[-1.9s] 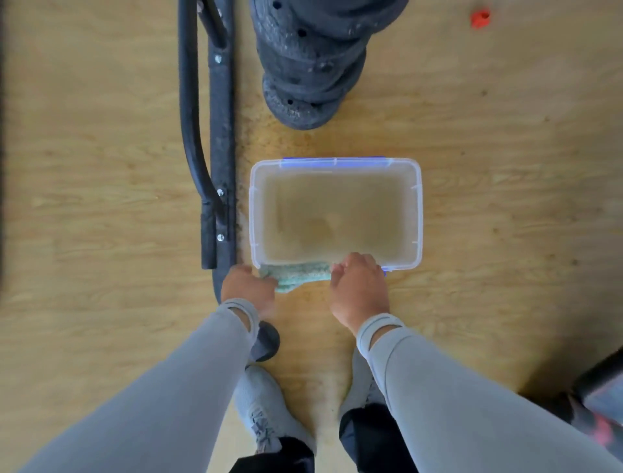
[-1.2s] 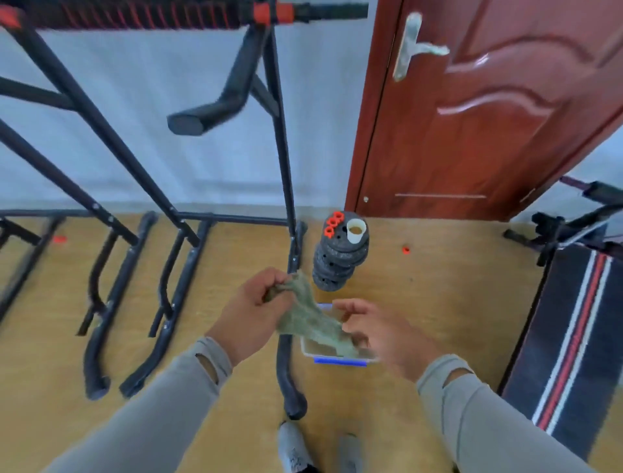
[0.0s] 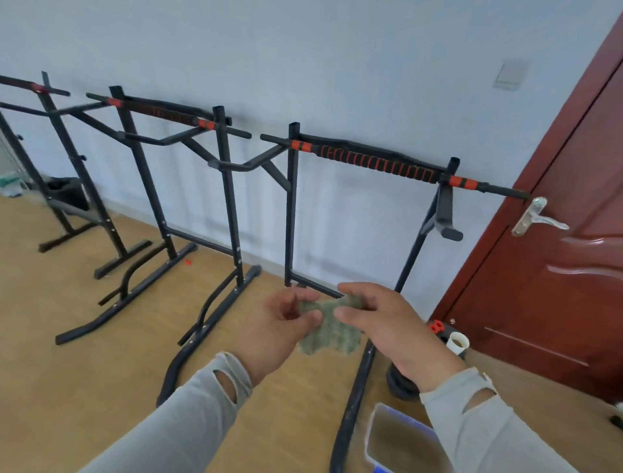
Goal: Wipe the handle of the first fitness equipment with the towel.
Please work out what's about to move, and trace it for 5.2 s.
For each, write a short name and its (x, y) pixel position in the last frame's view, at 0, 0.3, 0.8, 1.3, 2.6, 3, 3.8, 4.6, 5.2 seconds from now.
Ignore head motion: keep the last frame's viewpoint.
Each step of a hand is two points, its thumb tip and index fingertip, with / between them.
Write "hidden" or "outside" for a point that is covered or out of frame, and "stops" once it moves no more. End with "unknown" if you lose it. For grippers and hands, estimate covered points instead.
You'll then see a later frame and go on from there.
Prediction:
green towel: (329, 325) (279, 294) (304, 222) (369, 165) (474, 180) (472, 185) (486, 189) (500, 185) (487, 177)
black and red padded bar: (375, 163) (375, 163) (375, 163) (375, 163) (367, 179) (369, 180) stops
left hand: (319, 316)/(318, 298) (259, 288)/(270, 277) (289, 209)/(292, 210) (360, 152)/(361, 153) (460, 177)/(458, 175) (462, 179)/(460, 179) stops
right hand: (333, 309)/(337, 284) (287, 290)/(285, 292) (312, 210)/(310, 216) (381, 155)/(370, 159) (468, 183)/(473, 179) (471, 187)/(474, 177) (487, 198)/(484, 182) (499, 180)/(503, 174) (491, 179)/(486, 182)

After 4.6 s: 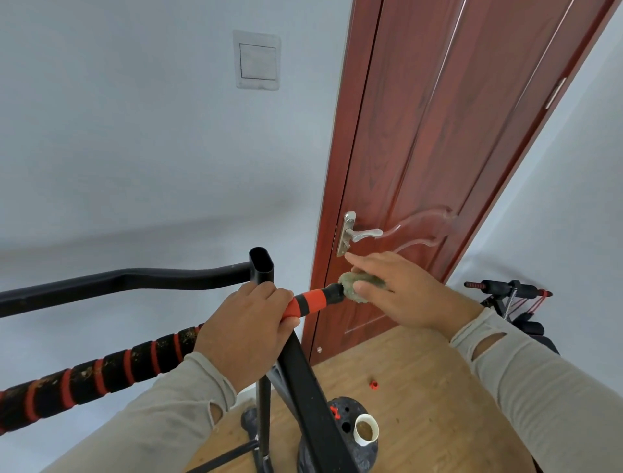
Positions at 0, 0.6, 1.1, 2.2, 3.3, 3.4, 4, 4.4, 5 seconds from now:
green towel: (357, 285) (331, 275) (378, 267) (344, 273) (371, 271) (402, 270) (380, 272) (370, 262) (380, 292)
black and red padded bar: (92, 380) (97, 378) (98, 377) (89, 380) (105, 373) stops
right hand: (356, 281)/(345, 255) (338, 278)/(334, 284) (391, 271)/(395, 269) (353, 274)/(348, 281) (376, 294)/(365, 280) (404, 278)/(399, 280) (383, 267)/(385, 276) (380, 269)/(375, 271) (386, 288)/(382, 280)

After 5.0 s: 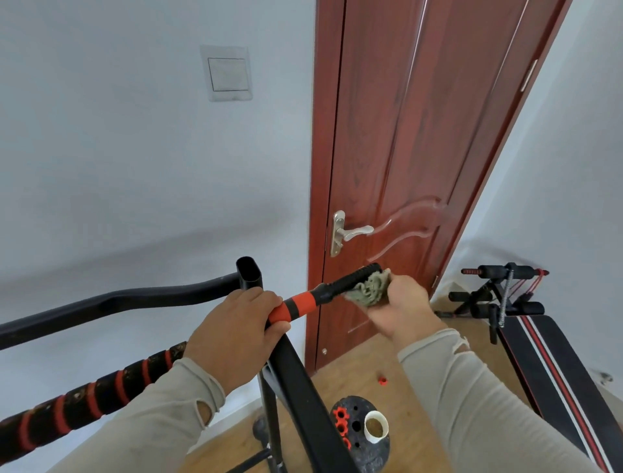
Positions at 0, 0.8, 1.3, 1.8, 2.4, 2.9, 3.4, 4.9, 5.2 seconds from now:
green towel: (370, 289) (342, 269) (313, 277) (330, 248) (225, 292) (163, 370) (166, 335) (157, 377) (171, 367)
black and red padded bar: (95, 398) (88, 400) (67, 413) (28, 431) outside (28, 433) (36, 429) (36, 428) (29, 430)
left hand: (293, 314)/(285, 295) (294, 313)/(284, 297) (289, 314)/(282, 300) (284, 330)/(271, 298) outside (26, 443)/(15, 433) (31, 441)/(19, 428) (34, 440)/(24, 419) (31, 440)/(24, 417)
right hand: (375, 284)/(372, 276) (342, 267)/(342, 276) (313, 274)/(318, 287) (331, 219)/(325, 228) (235, 257)/(222, 269) (144, 400)/(158, 373) (175, 332)/(152, 331) (169, 350)/(169, 343) (165, 388)/(168, 335)

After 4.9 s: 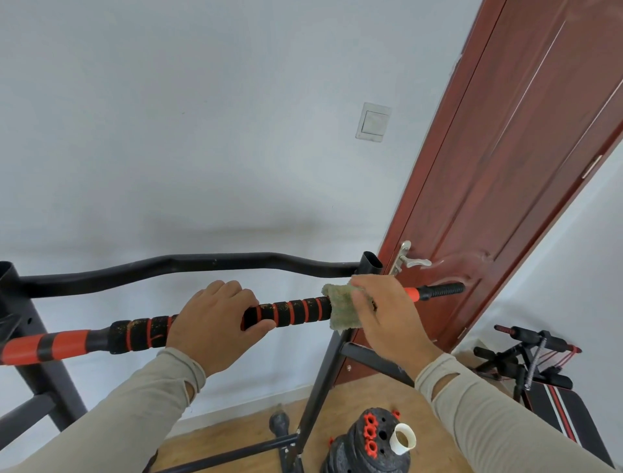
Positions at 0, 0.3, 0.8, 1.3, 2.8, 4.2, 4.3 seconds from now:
green towel: (342, 305) (336, 306) (367, 287) (316, 296) (350, 286) (334, 305) (328, 301)
right hand: (356, 290)/(349, 287) (335, 317)/(332, 286) (379, 299)/(372, 304) (348, 322)/(317, 292) (359, 298)/(354, 298) (318, 315)/(327, 298) (322, 309)/(323, 303)

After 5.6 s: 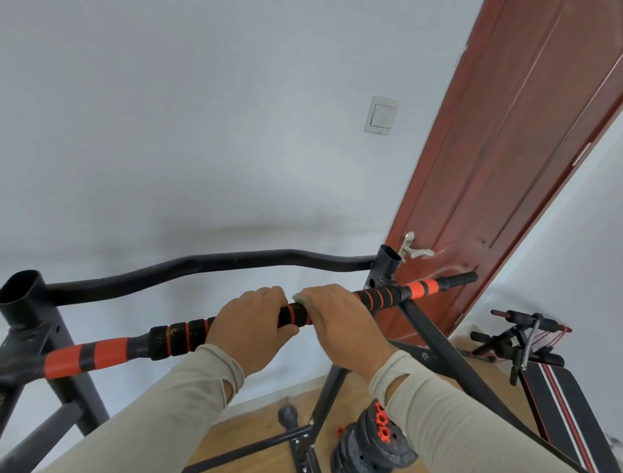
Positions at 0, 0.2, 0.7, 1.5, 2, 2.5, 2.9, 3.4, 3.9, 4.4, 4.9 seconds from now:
green towel: (301, 298) (300, 299) (268, 302) (293, 297) (308, 293) (347, 289) (214, 311) (198, 314) (175, 324) (151, 334) (315, 292)
black and red padded bar: (295, 314) (288, 315) (254, 324) (259, 324) (256, 323) (259, 324) (279, 320) (289, 319) (279, 321) (280, 322) (265, 323)
left hand: (301, 316)/(286, 304) (288, 319)/(275, 283) (206, 347)/(188, 330) (190, 339)/(178, 338) (202, 345)/(185, 329) (201, 346)/(185, 331) (202, 345)/(185, 334) (135, 359)/(117, 351) (128, 356)/(104, 357) (149, 351)/(138, 349) (163, 358)/(150, 324)
right hand: (310, 309)/(302, 310) (305, 309)/(298, 306) (273, 309)/(270, 322) (189, 335)/(184, 335) (326, 311)/(312, 308) (377, 304)/(358, 307) (226, 326)/(220, 324) (204, 313)/(199, 315) (143, 355)/(130, 337) (158, 347)/(152, 338) (334, 311)/(317, 300)

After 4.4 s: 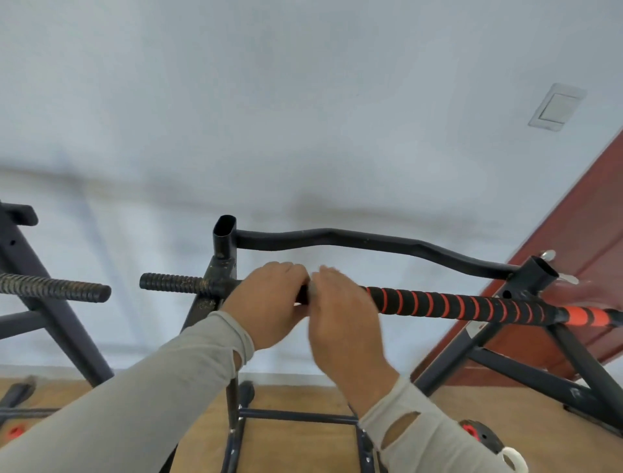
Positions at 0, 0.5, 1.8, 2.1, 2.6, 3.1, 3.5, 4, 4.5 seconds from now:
green towel: (312, 286) (458, 288) (341, 268) (500, 286) (336, 262) (528, 287) (348, 270) (537, 294) (369, 270)
black and red padded bar: (433, 305) (414, 303) (411, 298) (407, 297) (416, 293) (412, 294) (412, 298) (414, 299) (417, 294)
left hand: (311, 300)/(304, 295) (322, 308)/(312, 278) (324, 302)/(318, 291) (333, 303)/(315, 293) (327, 305)/(323, 286) (330, 306)/(321, 291) (328, 307)/(324, 289) (337, 306)/(320, 295) (331, 304)/(325, 273)
right hand: (318, 298)/(311, 290) (479, 311)/(457, 296) (338, 301)/(329, 279) (521, 315)/(496, 288) (325, 305)/(324, 282) (549, 314)/(527, 290) (328, 302)/(322, 279) (559, 321)/(541, 304) (360, 300)/(354, 277)

